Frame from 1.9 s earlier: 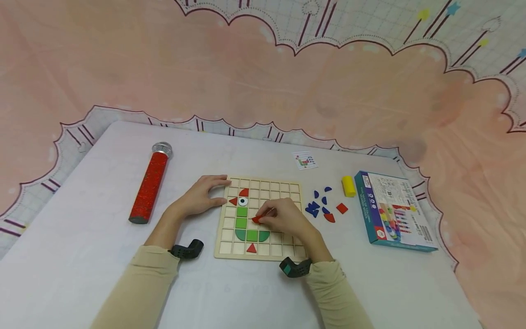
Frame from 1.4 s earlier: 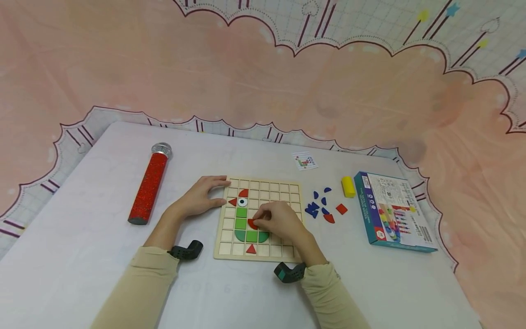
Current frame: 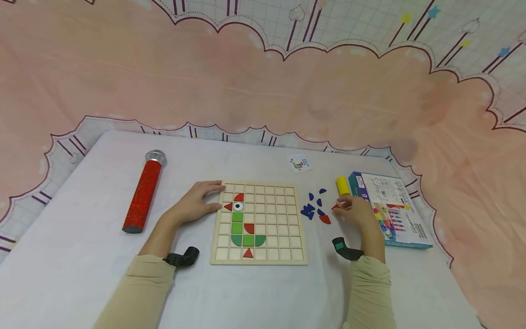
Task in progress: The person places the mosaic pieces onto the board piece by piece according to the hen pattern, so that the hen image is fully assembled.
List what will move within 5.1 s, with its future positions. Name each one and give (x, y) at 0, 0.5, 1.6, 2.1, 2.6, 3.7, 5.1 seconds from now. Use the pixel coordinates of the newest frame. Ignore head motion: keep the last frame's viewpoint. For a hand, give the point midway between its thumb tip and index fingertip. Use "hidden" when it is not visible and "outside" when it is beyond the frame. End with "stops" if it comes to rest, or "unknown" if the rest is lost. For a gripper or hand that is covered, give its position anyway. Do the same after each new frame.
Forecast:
red square tile: (336, 208) (337, 208) (317, 199) (277, 210) (261, 225) stops
right hand: (328, 206) (329, 209) (311, 198) (273, 209) (256, 223) (256, 223) (320, 221)

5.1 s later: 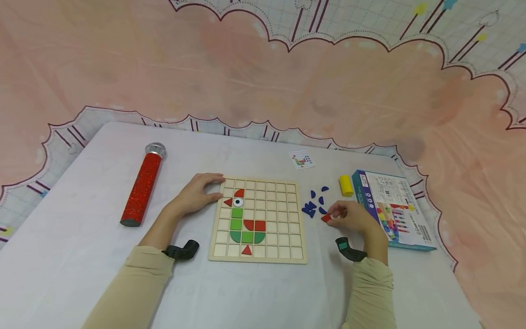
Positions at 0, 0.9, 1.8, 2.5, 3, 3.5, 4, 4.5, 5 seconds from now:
red quarter-circle tile: (326, 218) (321, 217) (283, 217) (272, 226) stops
right hand: (322, 219) (317, 216) (279, 214) (267, 222) (266, 223) (266, 221) (265, 225) (312, 207) (314, 210)

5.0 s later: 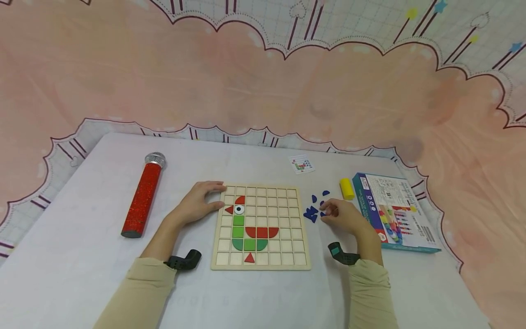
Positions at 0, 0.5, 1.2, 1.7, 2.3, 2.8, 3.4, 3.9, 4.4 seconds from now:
blue semicircle tile: (323, 214) (323, 212) (280, 214) (272, 223) stops
right hand: (315, 214) (316, 214) (274, 216) (267, 223) (268, 223) (291, 207) (316, 205) stops

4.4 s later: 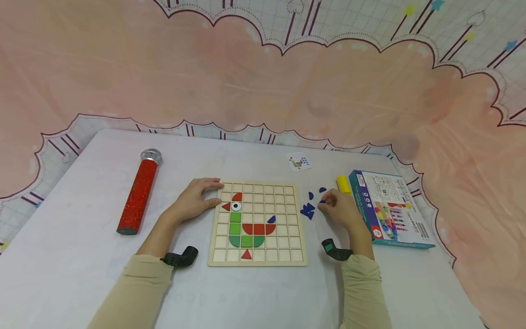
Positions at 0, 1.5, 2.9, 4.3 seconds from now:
blue semicircle tile: (323, 201) (302, 202) (280, 210) (280, 210)
right hand: (315, 203) (296, 201) (274, 210) (301, 197)

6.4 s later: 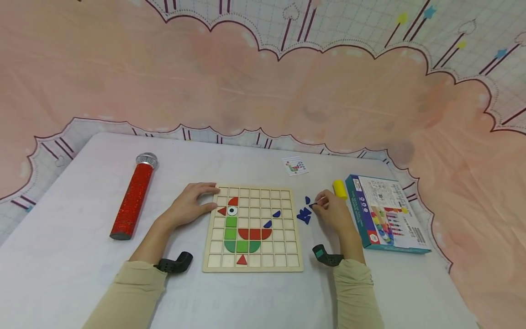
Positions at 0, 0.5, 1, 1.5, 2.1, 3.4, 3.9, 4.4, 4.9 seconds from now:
blue semicircle tile: (313, 205) (299, 207) (287, 211) stops
blue semicircle tile: (307, 199) hidden hidden hidden hidden (308, 199) (305, 206) (282, 218) (279, 225)
right hand: (309, 204) (295, 207) (281, 214) (281, 215) (269, 215) (300, 199) (301, 202) (277, 217) (272, 222)

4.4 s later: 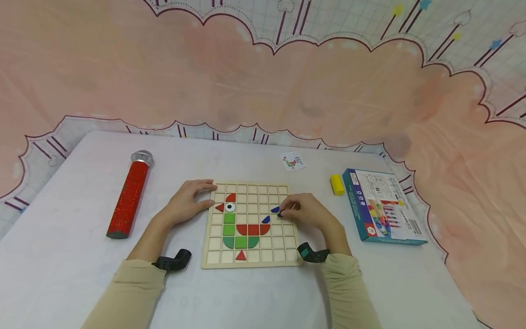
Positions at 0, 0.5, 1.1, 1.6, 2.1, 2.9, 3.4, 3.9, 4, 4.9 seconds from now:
blue semicircle tile: (305, 206) (305, 206) (305, 206) (305, 206) (305, 206) (305, 206) (305, 206) (306, 205) (306, 205) (290, 215)
right hand: (275, 213) (270, 218) (270, 219) (271, 220) (271, 220) (298, 203) (299, 205) (300, 206) (300, 206) (284, 214)

